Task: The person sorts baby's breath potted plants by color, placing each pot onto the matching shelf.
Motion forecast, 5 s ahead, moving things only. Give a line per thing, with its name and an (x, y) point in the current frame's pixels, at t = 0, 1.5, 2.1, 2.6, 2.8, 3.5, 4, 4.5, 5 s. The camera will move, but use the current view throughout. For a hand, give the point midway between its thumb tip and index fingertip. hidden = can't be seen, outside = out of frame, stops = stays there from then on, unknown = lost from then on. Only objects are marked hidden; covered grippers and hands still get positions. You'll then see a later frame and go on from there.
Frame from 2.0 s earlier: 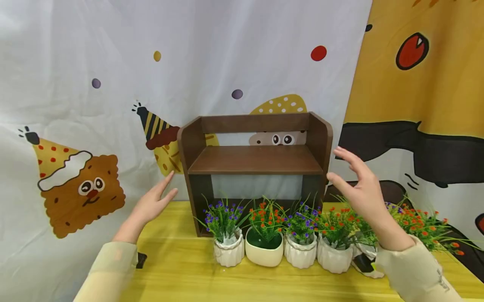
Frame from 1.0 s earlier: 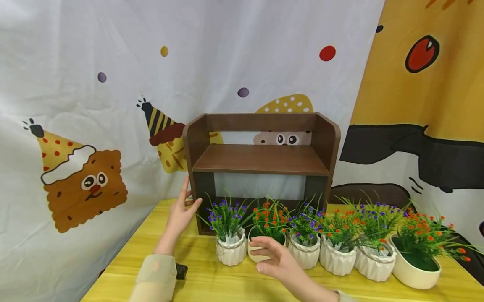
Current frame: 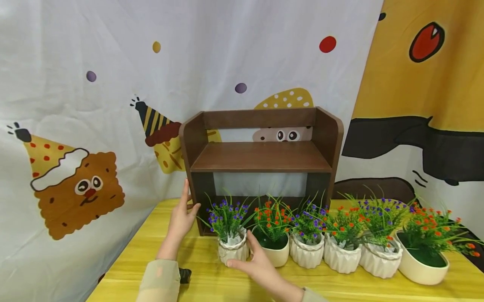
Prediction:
purple flowers in white ribbed pot: (231, 237) (225, 240) (226, 238) (225, 240) (225, 237) (217, 227) (216, 208) (222, 187) (229, 158)
right hand: (241, 245) (231, 240) (228, 236) (226, 240) (225, 237) (214, 229) (216, 207) (222, 187) (229, 157)

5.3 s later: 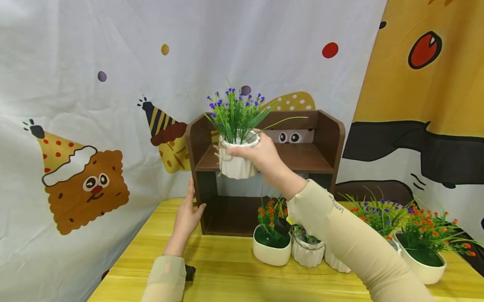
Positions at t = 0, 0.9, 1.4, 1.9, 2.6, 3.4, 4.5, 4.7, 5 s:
purple flowers in white ribbed pot: (238, 139) (232, 119) (225, 125) (221, 132) (216, 137) stops
right hand: (238, 140) (228, 121) (223, 127) (220, 132) (216, 136) (216, 136) (231, 139) (238, 149) (248, 183)

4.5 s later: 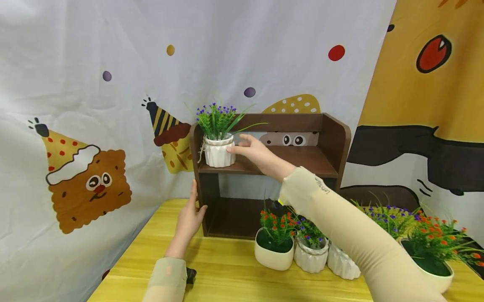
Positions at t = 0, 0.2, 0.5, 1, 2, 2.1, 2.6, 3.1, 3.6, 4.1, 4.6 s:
right hand: (235, 140) (242, 151) (252, 186) (273, 262) (294, 265) (292, 264) (289, 262) (284, 255) (279, 246) (273, 241) (270, 244)

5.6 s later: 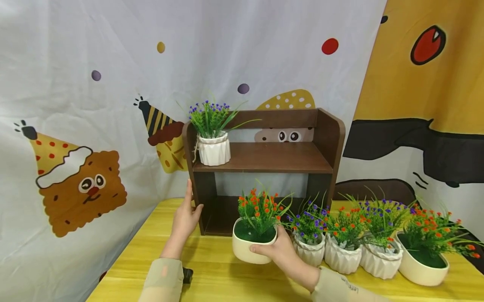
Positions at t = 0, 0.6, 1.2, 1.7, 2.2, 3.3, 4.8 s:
orange flowers in cream oval pot: (256, 231) (251, 220) (252, 201) (253, 178) (257, 154) (255, 117) (231, 177)
right hand: (260, 237) (254, 228) (256, 208) (258, 185) (262, 164) (261, 123) (235, 181)

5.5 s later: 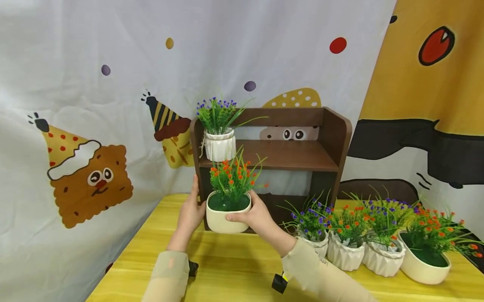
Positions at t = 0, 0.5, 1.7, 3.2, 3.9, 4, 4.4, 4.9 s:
orange flowers in cream oval pot: (229, 200) (231, 208) (230, 211) (229, 203) stops
right hand: (233, 204) (235, 212) (233, 213) (232, 205) (240, 211) (240, 215) (244, 236) (276, 255)

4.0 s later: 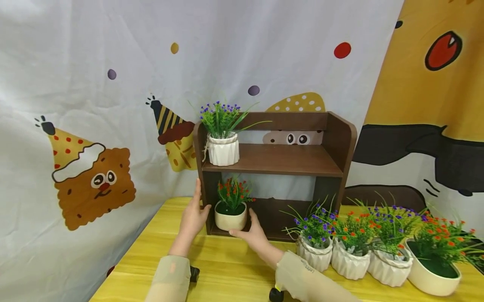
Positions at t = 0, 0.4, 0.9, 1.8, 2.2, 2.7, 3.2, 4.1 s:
right hand: (242, 220) (246, 241) (279, 261) (335, 267) (333, 263) (328, 262) (326, 258) (316, 246)

